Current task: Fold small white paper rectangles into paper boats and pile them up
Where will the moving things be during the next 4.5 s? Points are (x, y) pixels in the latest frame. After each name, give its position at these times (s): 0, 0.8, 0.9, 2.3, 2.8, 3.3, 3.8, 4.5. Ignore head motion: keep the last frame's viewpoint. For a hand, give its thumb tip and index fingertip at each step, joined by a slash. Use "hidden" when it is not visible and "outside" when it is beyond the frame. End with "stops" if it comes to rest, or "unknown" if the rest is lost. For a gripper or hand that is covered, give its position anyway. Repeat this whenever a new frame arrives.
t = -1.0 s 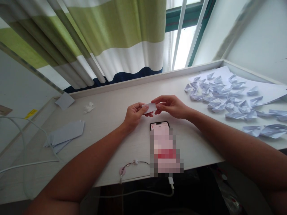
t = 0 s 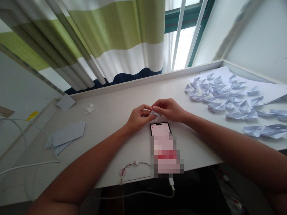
left hand: (159, 116)/(154, 112) (158, 116)/(152, 112) (158, 116)/(152, 112) (156, 111)/(153, 114) (157, 116)/(155, 113) (158, 114)/(154, 108) (158, 113)/(153, 109) (155, 109)/(151, 110)
right hand: (150, 108)/(151, 111) (150, 111)/(151, 111) (150, 111)/(151, 111) (151, 115)/(151, 115) (152, 113)/(152, 112) (153, 111)/(154, 110) (153, 108)/(156, 110) (150, 109)/(154, 112)

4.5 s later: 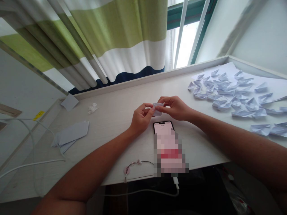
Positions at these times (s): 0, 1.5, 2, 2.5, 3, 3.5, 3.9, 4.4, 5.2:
small folded white paper: (158, 109) (157, 103) (154, 102) (154, 100) (154, 101) (156, 100) stops
left hand: (158, 107)/(154, 108) (155, 104)/(151, 105) (151, 102)/(151, 100) (156, 107)/(152, 107) (156, 105)/(151, 107) (156, 107)/(151, 108) (158, 107)/(152, 108) (159, 107)/(155, 108) (156, 104)/(157, 109)
right hand: (154, 108)/(157, 110) (154, 106)/(156, 106) (154, 107)/(151, 106) (154, 106)/(154, 105) (153, 106)/(155, 105) (155, 104)/(158, 103) stops

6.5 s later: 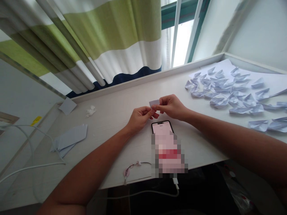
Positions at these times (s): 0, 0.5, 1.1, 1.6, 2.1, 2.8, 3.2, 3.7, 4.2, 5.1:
small folded white paper: (154, 105) (152, 104) (151, 105) (150, 103) (150, 106) (150, 109) (149, 113) (151, 108) stops
left hand: (158, 110)/(156, 113) (157, 109)/(155, 114) (155, 108)/(152, 115) (150, 106)/(148, 103) (149, 103)/(150, 101) (150, 105)/(153, 108) (150, 105)/(153, 109) (153, 107)/(153, 103) (156, 110)/(153, 106) (153, 108)/(148, 103)
right hand: (149, 108)/(160, 111) (151, 104)/(159, 113) (152, 103)/(153, 104) (151, 108)/(151, 105) (150, 112)/(152, 108) (148, 111)/(150, 109) (148, 113)/(153, 116) (149, 107)/(155, 107) (150, 108)/(152, 110) (151, 108)/(152, 104)

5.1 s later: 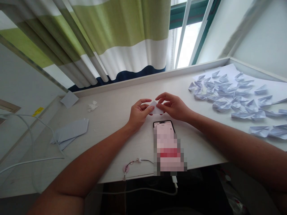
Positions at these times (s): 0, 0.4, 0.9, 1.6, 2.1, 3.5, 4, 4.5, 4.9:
small folded white paper: (155, 108) (154, 105) (152, 106) (155, 106) (156, 105) (154, 102) (155, 102) (157, 104) (156, 105)
left hand: (156, 106)/(152, 101) (153, 104)/(151, 102) (159, 111)/(155, 100) (155, 104)/(154, 103) (156, 105)/(153, 100) (156, 103)/(156, 104) (155, 105)/(150, 102) (158, 107)/(156, 107) (158, 107)/(156, 107)

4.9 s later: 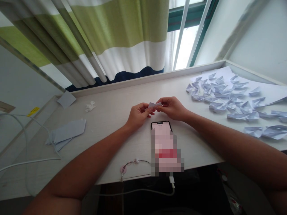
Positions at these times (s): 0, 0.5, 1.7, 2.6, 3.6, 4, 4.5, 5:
small folded white paper: (154, 106) (151, 105) (147, 107) (151, 107) (151, 102) stops
left hand: (156, 107)/(154, 108) (155, 105)/(153, 108) (154, 107)/(151, 108) (155, 107)/(153, 107) (150, 104)/(144, 106) (150, 104)/(145, 103) (150, 104)/(147, 106) (150, 103)/(145, 102)
right hand: (151, 108)/(155, 109) (153, 106)/(157, 103) (152, 108)/(155, 107) (154, 102)/(155, 109) (154, 105)/(156, 106) (153, 103)/(157, 105) stops

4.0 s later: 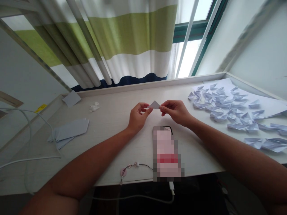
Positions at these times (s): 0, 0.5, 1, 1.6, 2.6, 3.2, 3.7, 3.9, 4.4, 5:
small folded white paper: (155, 105) (155, 106) (155, 106) (157, 109) (158, 110) (158, 108) (157, 108) (158, 108) (159, 113) (159, 111)
left hand: (154, 108)/(149, 107) (154, 108)/(150, 110) (153, 108)/(148, 106) (157, 109)/(151, 110) (158, 112)/(158, 113) (158, 113)/(157, 111) (153, 106)/(156, 113) (155, 109)/(158, 114) (160, 116)/(161, 119) (159, 113)/(156, 114)
right hand: (157, 108)/(160, 110) (157, 108)/(161, 110) (157, 108)/(159, 110) (158, 109)/(159, 113) (157, 110)/(159, 113) (158, 108)/(160, 112) (159, 107)/(159, 111) (159, 107)/(159, 111) (158, 109)/(161, 113) (157, 113)/(161, 116)

